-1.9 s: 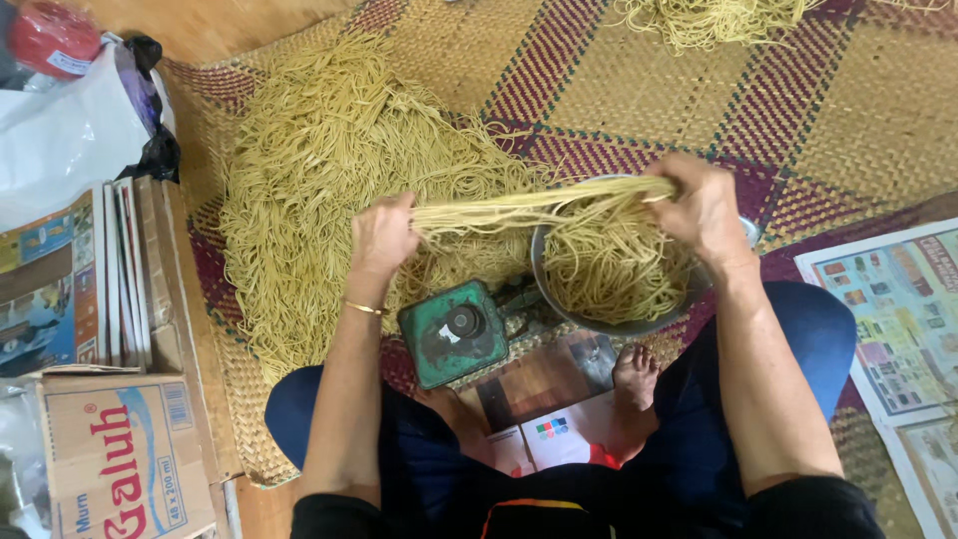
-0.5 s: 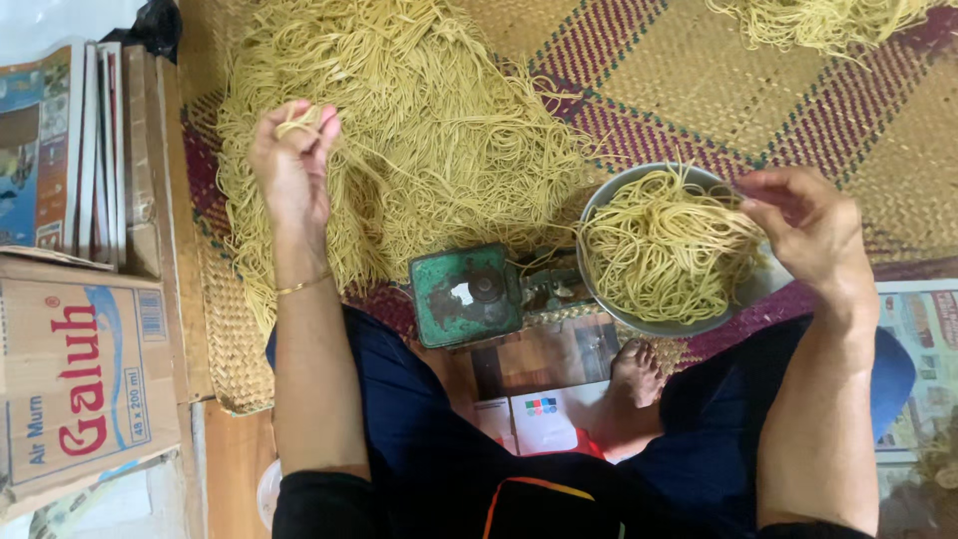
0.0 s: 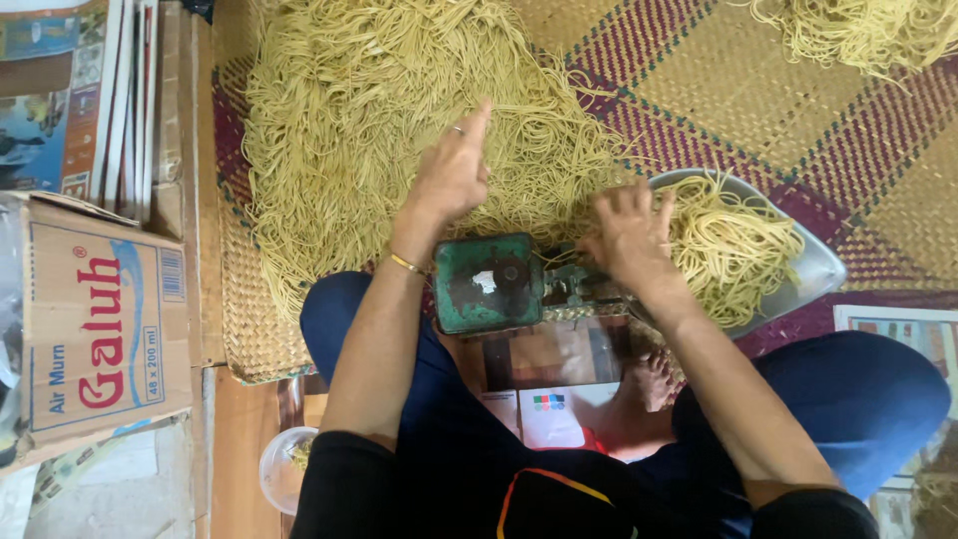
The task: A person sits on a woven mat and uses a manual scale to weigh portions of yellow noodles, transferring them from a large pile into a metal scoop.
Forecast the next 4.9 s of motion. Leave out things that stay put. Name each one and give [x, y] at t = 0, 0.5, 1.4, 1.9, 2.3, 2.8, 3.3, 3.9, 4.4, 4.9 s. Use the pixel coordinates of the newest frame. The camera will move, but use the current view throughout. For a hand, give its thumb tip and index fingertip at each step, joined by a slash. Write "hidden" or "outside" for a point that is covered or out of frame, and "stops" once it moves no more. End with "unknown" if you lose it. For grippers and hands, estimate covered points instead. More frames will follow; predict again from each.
few yellow noodle strands: [494, 129] [652, 174] [517, 133] [433, 108] [409, 108] [335, 100] [264, 127] [433, 95] hidden hidden
left hand: [476, 189]/[493, 108] [632, 200]/[640, 214] unknown
right hand: [590, 251]/[604, 209] [657, 186]/[664, 165] [769, 265]/[779, 236] [742, 238]/[746, 226] [599, 248]/[575, 219] [795, 229]/[780, 213] [956, 253]/[953, 259] [830, 242]/[832, 232] [863, 248]/[856, 238] [758, 266]/[779, 277]

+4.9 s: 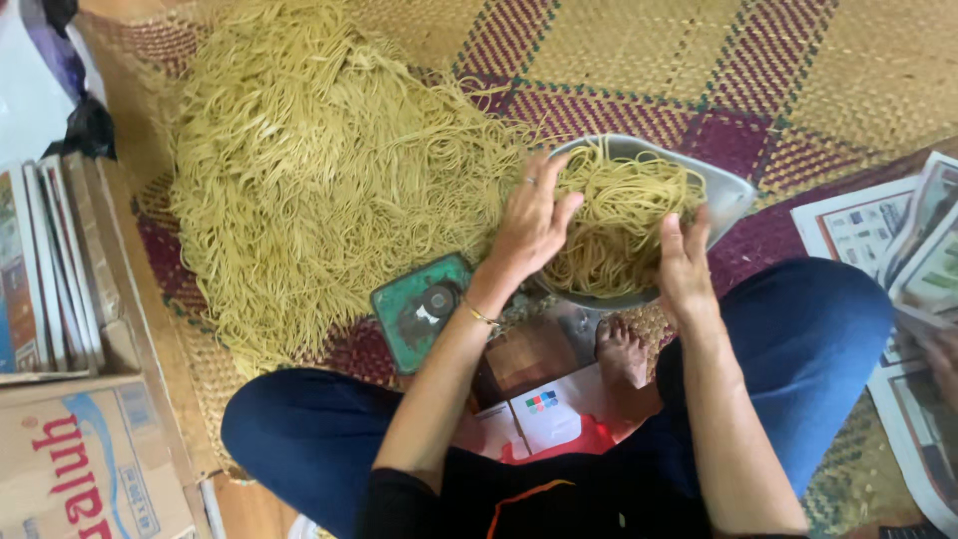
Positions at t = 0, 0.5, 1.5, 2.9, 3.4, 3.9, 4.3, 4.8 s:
bunch of yellow noodles: [617, 217] [623, 214] outside [801, 147] stops
bunch of yellow noodles: hidden hidden hidden [475, 170] [437, 145] [423, 161] [367, 180] [433, 158]
left hand: [580, 199]/[570, 167] [623, 196]/[577, 179] [956, 76]/[905, 4] [435, 425]/[419, 372] [421, 381]/[418, 380] [464, 424]/[466, 397] [386, 348]/[364, 291] [489, 217]/[462, 157]
right hand: [675, 217]/[708, 216] [655, 196]/[664, 214] outside [482, 174]/[512, 168] [445, 183]/[457, 121] [432, 200]/[431, 169] [402, 206]/[389, 165] [432, 187]/[432, 126]

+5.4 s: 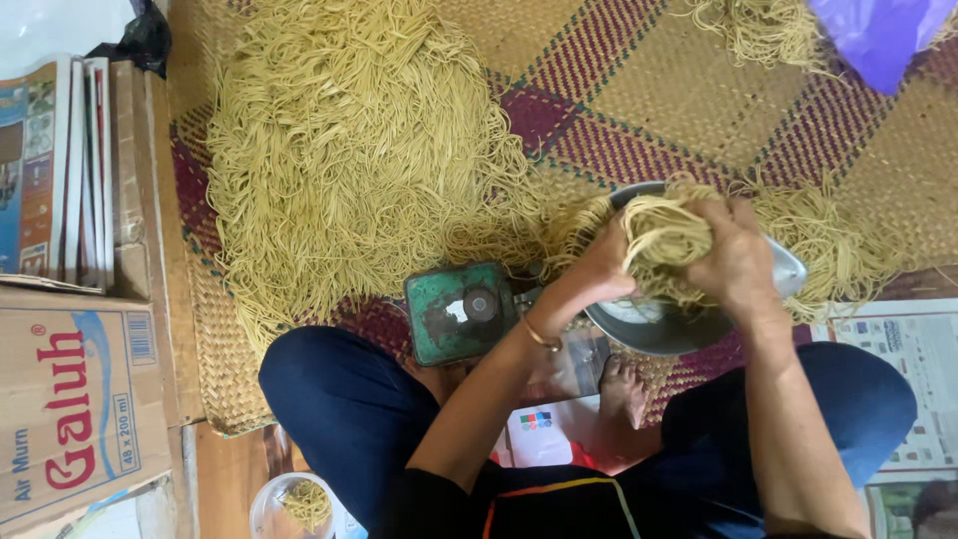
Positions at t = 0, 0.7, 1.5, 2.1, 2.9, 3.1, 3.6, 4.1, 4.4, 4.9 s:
bunch of yellow noodles: [663, 244] [647, 272] [647, 272] [647, 272] [647, 272] [647, 272] [647, 272] [652, 252] [733, 222] [668, 262]
handful of yellow noodles: hidden [505, 197] [533, 105] [701, 218] hidden hidden hidden hidden hidden hidden
left hand: [649, 293]/[641, 236] [482, 247]/[526, 216] [517, 130]/[513, 113] [701, 244]/[701, 196] [449, 290]/[454, 268] [456, 280]/[456, 260] [498, 298]/[502, 269] [567, 228]/[562, 207] [710, 173]/[719, 125] [560, 235]/[587, 212]
right hand: [674, 271]/[689, 218] [618, 216]/[639, 190] [595, 210]/[590, 190] [721, 259]/[734, 226] [658, 162]/[671, 215] [560, 201]/[598, 214] [556, 301]/[550, 281] [669, 228]/[686, 203] [796, 206]/[831, 188] [650, 328]/[649, 277]

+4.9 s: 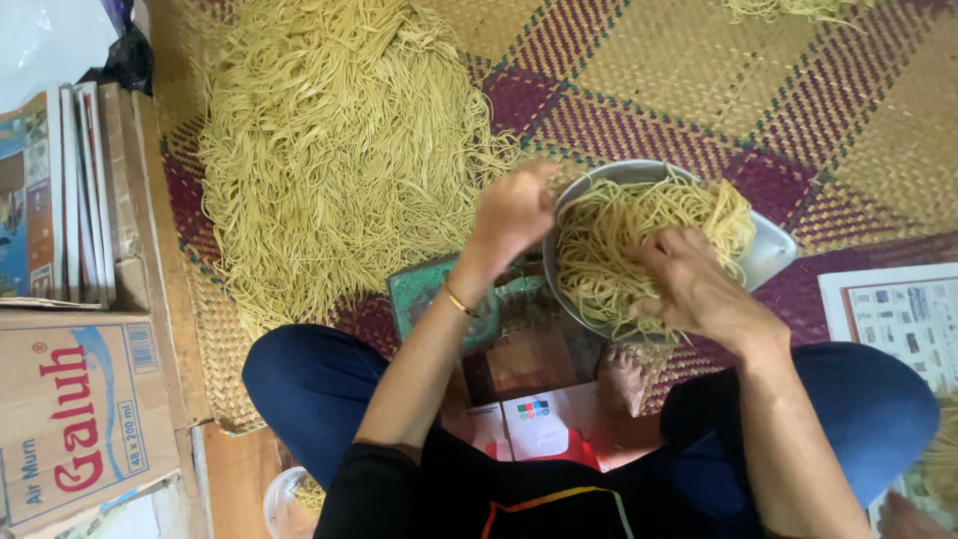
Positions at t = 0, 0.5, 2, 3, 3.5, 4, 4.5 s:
small clump of yellow noodles: hidden hidden hidden [555, 227] [557, 208] [410, 98] [376, 202]
left hand: [532, 226]/[560, 200] [473, 237]/[521, 215] [548, 185]/[563, 176] [512, 256]/[539, 210] [543, 219]/[550, 211] [374, 92]/[370, 63] [340, 216]/[349, 204]
right hand: [630, 317]/[627, 264] [655, 248]/[656, 232] [857, 60]/[821, 37] [678, 273]/[687, 231] [610, 276]/[626, 207] [690, 228]/[691, 233] [820, 210]/[853, 211]

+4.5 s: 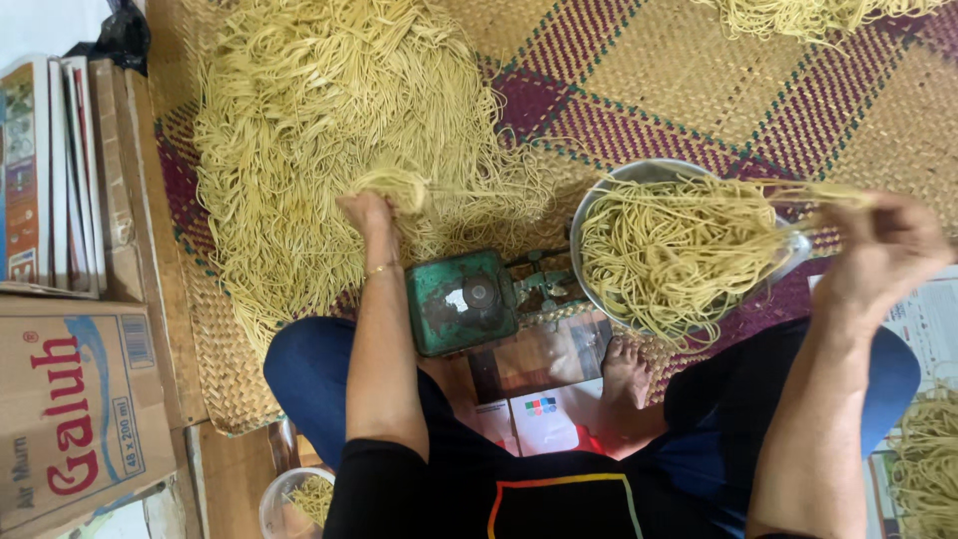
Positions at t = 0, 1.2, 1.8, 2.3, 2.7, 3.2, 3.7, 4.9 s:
small clump of yellow noodles: [392, 189] [452, 174] [469, 155] [520, 148] [498, 163] [467, 170] [468, 175] [538, 181]
left hand: [355, 201]/[364, 190] [455, 176]/[455, 169] [467, 158]/[461, 140] [513, 131]/[520, 121] [482, 147]/[486, 137] [454, 171]/[459, 153] [458, 172]/[458, 159] [510, 184]/[517, 175]
right hand: [837, 204]/[870, 205] [600, 159]/[629, 170] [615, 262]/[603, 268] [743, 160]/[737, 171] [679, 145]/[701, 143] [567, 163]/[553, 158] [863, 238]/[863, 173] [570, 139]/[585, 107]

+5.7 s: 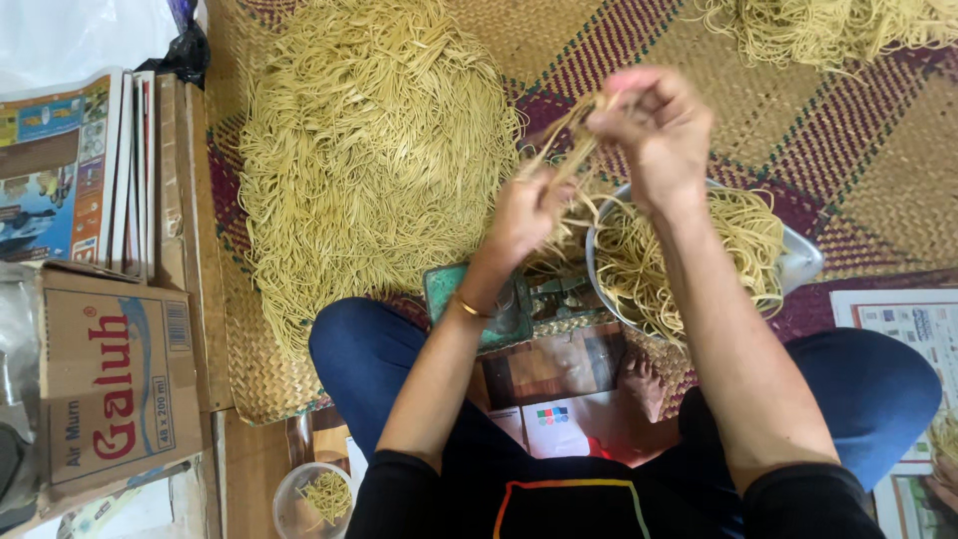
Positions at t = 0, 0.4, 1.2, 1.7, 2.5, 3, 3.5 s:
small clump of yellow noodles: [566, 172] [547, 211] [861, 117] hidden hidden hidden hidden
left hand: [567, 192]/[573, 186] [547, 182]/[546, 177] [386, 220]/[381, 211] [437, 154]/[430, 150] [554, 279]/[574, 207] [472, 216]/[466, 221] [310, 208]/[308, 213]
right hand: [595, 126]/[609, 98] [547, 211]/[558, 185] [917, 83]/[953, 45] [752, 239]/[753, 225] [560, 269]/[572, 261] [787, 163]/[785, 166] [913, 200]/[932, 184]

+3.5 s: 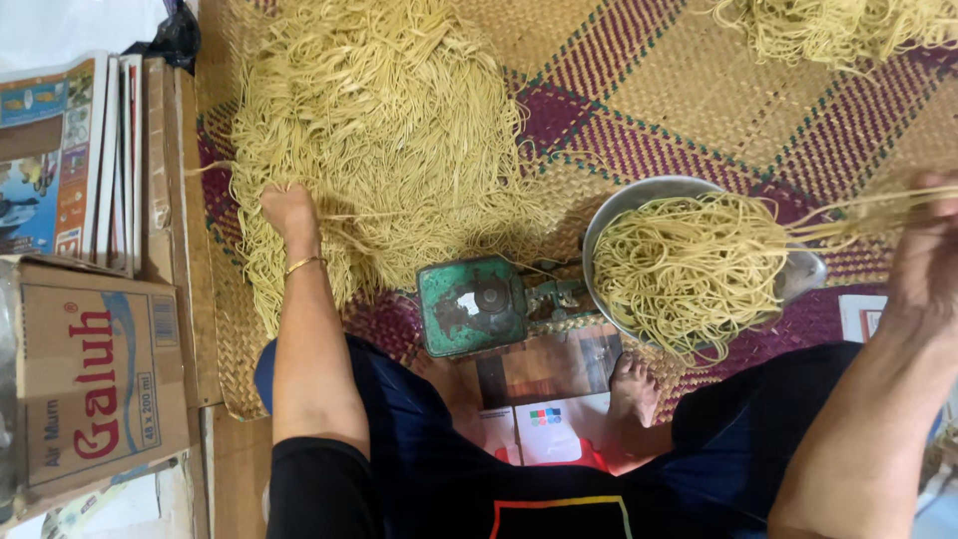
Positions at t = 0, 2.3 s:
right hand: [927, 200]/[948, 184] [836, 251]/[825, 247]

